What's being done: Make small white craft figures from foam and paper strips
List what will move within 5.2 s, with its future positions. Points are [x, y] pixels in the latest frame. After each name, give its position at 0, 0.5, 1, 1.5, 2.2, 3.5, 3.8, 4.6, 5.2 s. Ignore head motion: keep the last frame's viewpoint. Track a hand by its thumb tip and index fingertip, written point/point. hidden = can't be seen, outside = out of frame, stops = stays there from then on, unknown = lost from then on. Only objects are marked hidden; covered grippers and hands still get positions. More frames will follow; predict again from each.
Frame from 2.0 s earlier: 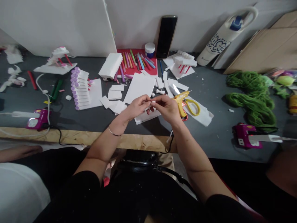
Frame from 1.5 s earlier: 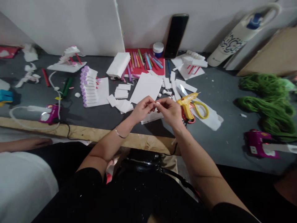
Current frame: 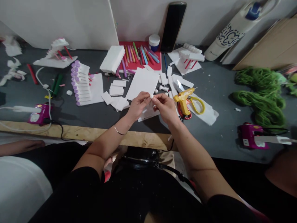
white tissue paper strip: [148, 114] [148, 114] [148, 114] [148, 114] [148, 114] [156, 98] [156, 99] [152, 102] [154, 106]
left hand: [153, 98]/[153, 99] [152, 98]/[152, 101] [153, 99]/[153, 102] [152, 99]/[154, 100] [153, 100]/[153, 96] [150, 96]/[144, 100] [149, 96]/[142, 100] [143, 88]/[142, 88] [157, 96]/[152, 100]
right hand: [151, 98]/[153, 101] [149, 101]/[153, 103] [153, 97]/[152, 98] [156, 95]/[154, 98] [148, 100]/[152, 101] [165, 89]/[162, 93] [162, 91]/[163, 95] [159, 93]/[160, 96] [157, 95]/[158, 96]

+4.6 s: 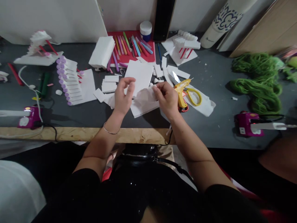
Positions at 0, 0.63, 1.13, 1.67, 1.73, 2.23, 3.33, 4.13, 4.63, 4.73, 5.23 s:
left hand: [135, 82]/[135, 82] [151, 91]/[146, 94] [151, 90]/[148, 93] [150, 90]/[149, 92] [150, 90]/[149, 93] [153, 90]/[148, 94] [150, 91]/[149, 94] [150, 91]/[148, 93] [152, 92]/[148, 95] [151, 92]/[148, 95] [149, 92]/[149, 92]
right hand: [153, 87]/[155, 90] [151, 89]/[153, 90] [152, 89]/[152, 91] [151, 90]/[152, 91] [151, 90]/[152, 92] [153, 90]/[153, 93] [150, 91]/[149, 95] [150, 93]/[149, 94] [152, 92]/[152, 94] [152, 92]/[153, 96] [150, 91]/[149, 94]

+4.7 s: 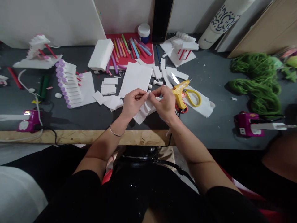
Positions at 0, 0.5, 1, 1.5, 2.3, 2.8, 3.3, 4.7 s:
right hand: [151, 94]/[152, 98] [149, 93]/[148, 96] [150, 93]/[147, 93] [149, 95]/[150, 96] [150, 94]/[152, 98] [148, 95]/[147, 97] [149, 94]/[149, 96] [149, 94]/[148, 94]

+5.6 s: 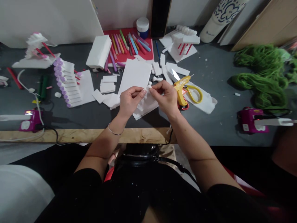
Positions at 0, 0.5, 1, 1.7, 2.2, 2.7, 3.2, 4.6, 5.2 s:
white tissue paper strip: [145, 96] [146, 95] [142, 94] [145, 95] [146, 93] [145, 92] [147, 92] [149, 91] [147, 92]
right hand: [151, 89]/[152, 92] [149, 90]/[148, 96] [148, 92]/[142, 90] [150, 90]/[151, 92] [148, 90]/[148, 96] [148, 91]/[146, 90] [150, 89]/[150, 90] [152, 89]/[153, 94] [148, 91]/[148, 95]

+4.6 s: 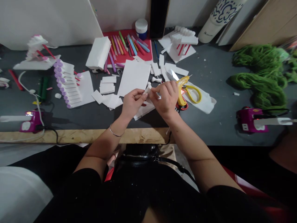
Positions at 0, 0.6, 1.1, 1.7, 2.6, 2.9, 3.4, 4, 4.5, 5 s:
white tissue paper strip: [148, 92] [146, 93] [144, 94] [144, 93] [146, 90] [143, 90] [143, 90] [144, 91] [145, 89] [141, 87]
left hand: [150, 94]/[146, 95] [148, 93]/[146, 93] [144, 90]/[141, 92] [145, 92]/[142, 94] [148, 92]/[146, 93] [144, 91]/[142, 91] [144, 91]/[141, 92] [145, 91]/[142, 93] [147, 92]/[146, 89] [145, 90]/[143, 89]
right hand: [151, 89]/[152, 94] [147, 92]/[147, 95] [148, 95]/[142, 93] [145, 92]/[145, 93] [148, 90]/[149, 97] [146, 93]/[142, 92] [150, 92]/[145, 91] [145, 92]/[147, 95] [147, 91]/[146, 93] [146, 93]/[138, 90]

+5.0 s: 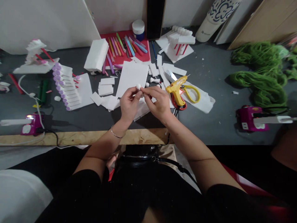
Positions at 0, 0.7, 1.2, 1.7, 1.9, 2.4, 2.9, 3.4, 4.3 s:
white tissue paper strip: [139, 89] [142, 98] [141, 92] [141, 96] [141, 98] [141, 95] [142, 100] [140, 94] [140, 93]
left hand: [142, 92]/[141, 90] [145, 99]/[143, 100] [143, 92]/[141, 92] [147, 99]/[146, 95] [142, 101]/[143, 99] [143, 97]/[141, 96] [145, 103]/[144, 101] [143, 95]/[138, 95] [142, 92]/[137, 95]
right hand: [144, 95]/[136, 91] [142, 95]/[143, 96] [142, 92]/[140, 95] [143, 96]/[147, 102] [143, 99]/[145, 103] [143, 96]/[143, 98] [144, 102]/[146, 107] [142, 96]/[140, 96] [142, 97]/[140, 92]

